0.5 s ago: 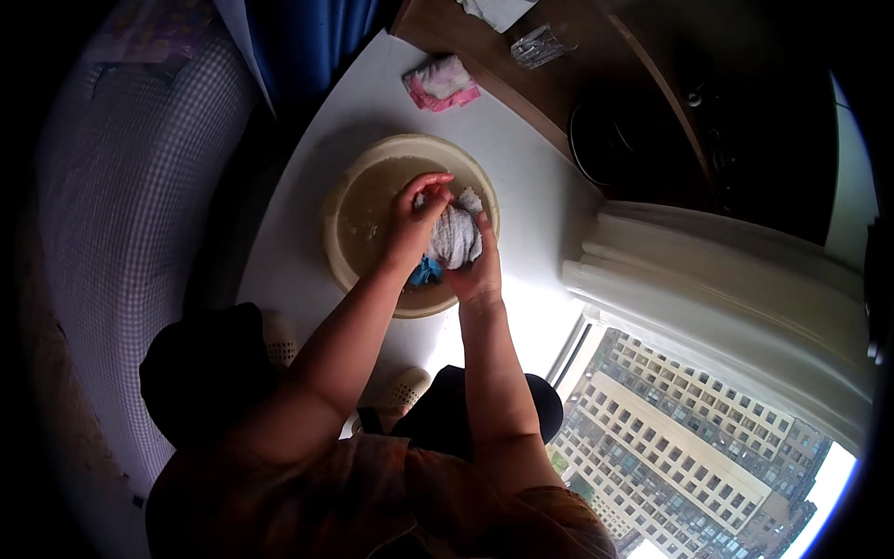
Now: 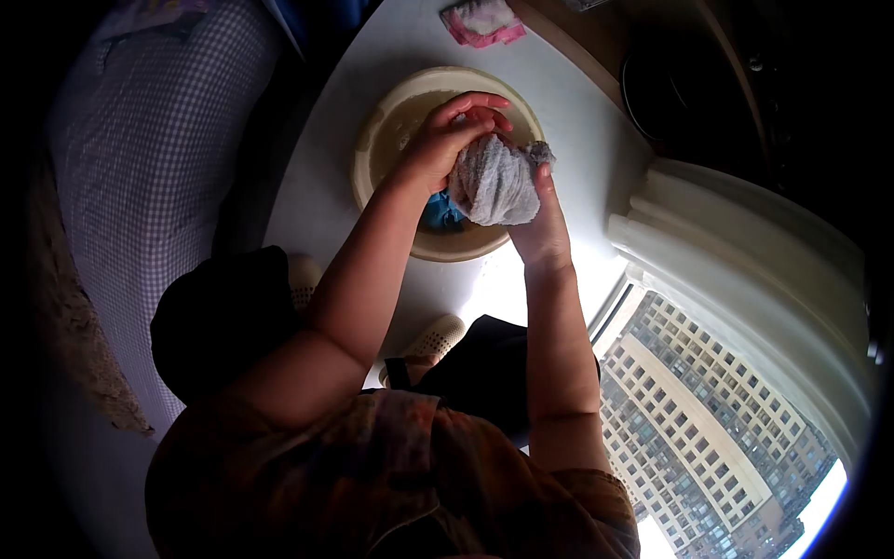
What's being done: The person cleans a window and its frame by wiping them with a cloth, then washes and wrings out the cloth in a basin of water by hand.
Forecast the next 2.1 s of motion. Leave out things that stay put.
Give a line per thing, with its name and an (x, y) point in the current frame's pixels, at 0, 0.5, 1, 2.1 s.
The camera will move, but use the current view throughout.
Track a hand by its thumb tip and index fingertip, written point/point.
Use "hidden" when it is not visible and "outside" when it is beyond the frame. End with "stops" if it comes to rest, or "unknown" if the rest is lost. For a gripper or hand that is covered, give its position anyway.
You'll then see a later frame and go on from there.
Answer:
light gray cloth with yellow stripes: (496, 180) (501, 175) (523, 230) (602, 268)
left hand: (491, 122)/(505, 106) (493, 103)/(515, 95) (561, 208)/(557, 185) (617, 145)/(722, 187)
right hand: (553, 163)/(513, 146) (499, 179)/(491, 151) (526, 248)/(470, 215) (627, 296)/(537, 286)

